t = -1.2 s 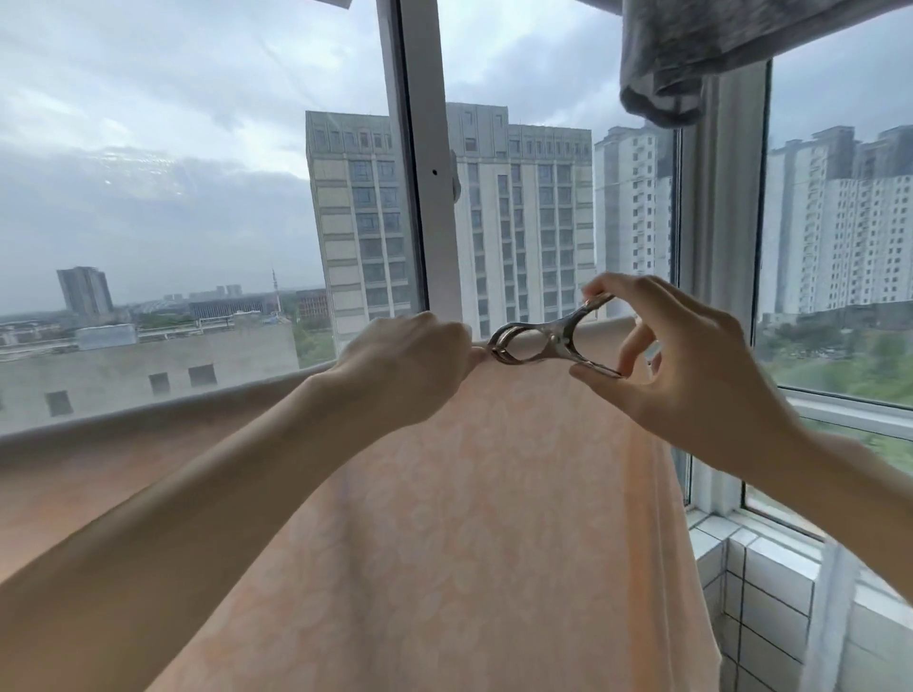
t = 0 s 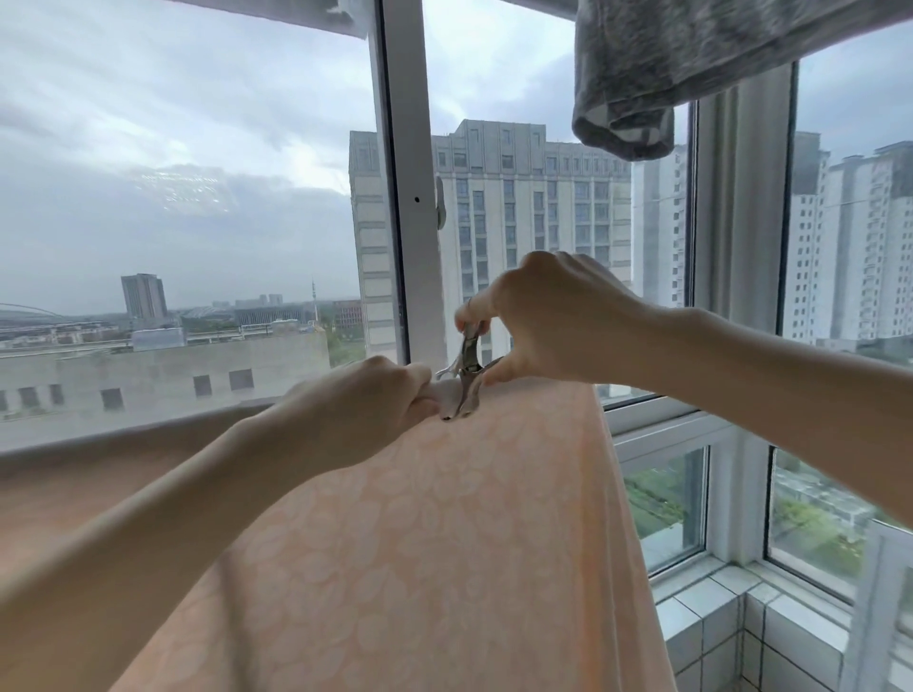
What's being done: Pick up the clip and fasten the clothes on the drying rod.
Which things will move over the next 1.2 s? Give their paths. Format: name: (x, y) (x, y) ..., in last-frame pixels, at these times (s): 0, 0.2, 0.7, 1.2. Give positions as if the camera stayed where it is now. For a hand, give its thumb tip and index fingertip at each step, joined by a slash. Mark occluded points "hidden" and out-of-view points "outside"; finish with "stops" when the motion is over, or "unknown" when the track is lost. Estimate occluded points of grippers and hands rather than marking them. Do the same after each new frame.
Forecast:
metal clothes clip: (466, 372) (463, 370) (461, 372) (441, 356)
left hand: (440, 397)/(406, 406) (436, 394)/(402, 401) (431, 399)/(405, 393) (215, 452)/(231, 394)
right hand: (468, 387)/(446, 305) (459, 389)/(470, 320) (469, 370)/(447, 291) (403, 460)/(398, 387)

